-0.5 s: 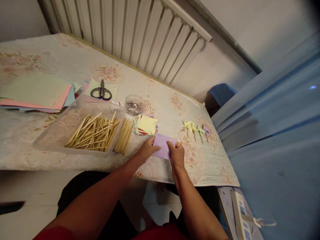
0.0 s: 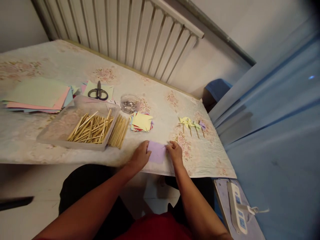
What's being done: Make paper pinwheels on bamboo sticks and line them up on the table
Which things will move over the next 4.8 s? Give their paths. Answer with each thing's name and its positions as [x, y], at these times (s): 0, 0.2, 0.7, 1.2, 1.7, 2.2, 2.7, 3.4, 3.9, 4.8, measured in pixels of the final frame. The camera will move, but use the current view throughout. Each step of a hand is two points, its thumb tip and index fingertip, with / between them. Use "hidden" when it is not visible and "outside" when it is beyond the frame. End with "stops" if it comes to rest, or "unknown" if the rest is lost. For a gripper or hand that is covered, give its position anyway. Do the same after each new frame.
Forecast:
left hand: [149, 151]/[150, 143] [148, 152]/[150, 145] [155, 161]/[158, 152] [155, 160]/[158, 152] [155, 160]/[159, 152] [156, 161]/[159, 153] [155, 161]/[160, 153] [154, 158]/[154, 147] [164, 146]/[164, 138] [161, 146]/[161, 138]
right hand: [169, 145]/[168, 142] [173, 152]/[169, 147] [157, 162]/[157, 152] [161, 160]/[158, 153] [166, 166]/[163, 156] [161, 172]/[159, 163] [160, 158]/[158, 150] [168, 154]/[168, 147] [170, 153]/[169, 147] [164, 146]/[165, 139]

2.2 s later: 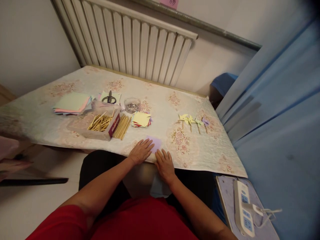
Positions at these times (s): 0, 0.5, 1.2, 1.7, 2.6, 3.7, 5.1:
left hand: [151, 151]/[155, 145] [151, 151]/[155, 145] [149, 149]/[150, 140] [159, 139]/[160, 132] [158, 140]/[159, 133] [161, 146]/[161, 139] [144, 158]/[148, 148]
right hand: [156, 162]/[154, 153] [155, 150]/[154, 142] [163, 146]/[164, 141] [165, 146]/[165, 140] [160, 140]/[162, 134] [167, 147]/[167, 140] [167, 147]/[166, 141]

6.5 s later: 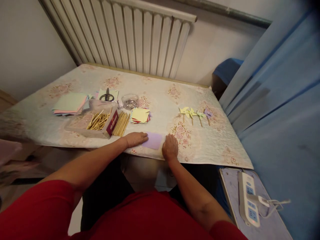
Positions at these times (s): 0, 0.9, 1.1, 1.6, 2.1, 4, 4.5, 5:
right hand: [167, 142]/[166, 136] [167, 142]/[166, 137] [169, 142]/[166, 137] [169, 142]/[163, 138] [158, 146]/[156, 140] [155, 148]/[154, 141] [153, 150]/[154, 141] [151, 151]/[153, 142]

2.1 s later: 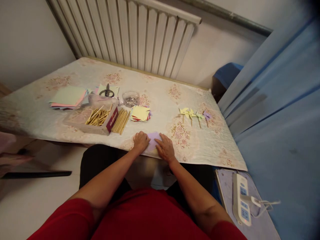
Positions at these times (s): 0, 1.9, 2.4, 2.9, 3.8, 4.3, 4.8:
purple paper square: [154, 139] [153, 139] [154, 139] [152, 140] [152, 144] stops
left hand: [149, 138]/[147, 140] [152, 132]/[152, 134] [156, 136]/[153, 139] [154, 138]/[153, 138] [151, 145]/[151, 141] stops
right hand: [157, 145]/[155, 139] [154, 147]/[153, 140] [152, 148]/[153, 139] [151, 150]/[153, 140] [167, 147]/[163, 142] [162, 150]/[158, 149] [164, 154]/[161, 150]

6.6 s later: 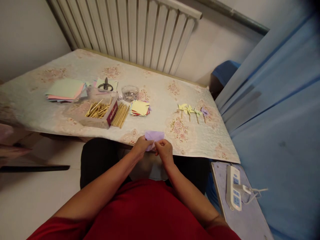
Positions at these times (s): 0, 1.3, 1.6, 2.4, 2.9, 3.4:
purple paper square: [154, 139] [156, 142] [155, 143] [156, 147] [154, 141] [154, 142]
right hand: [155, 142]/[157, 146] [163, 135]/[166, 130] [157, 143]/[158, 145] [155, 148]/[155, 148] [155, 141]/[155, 141] [154, 142]/[154, 141]

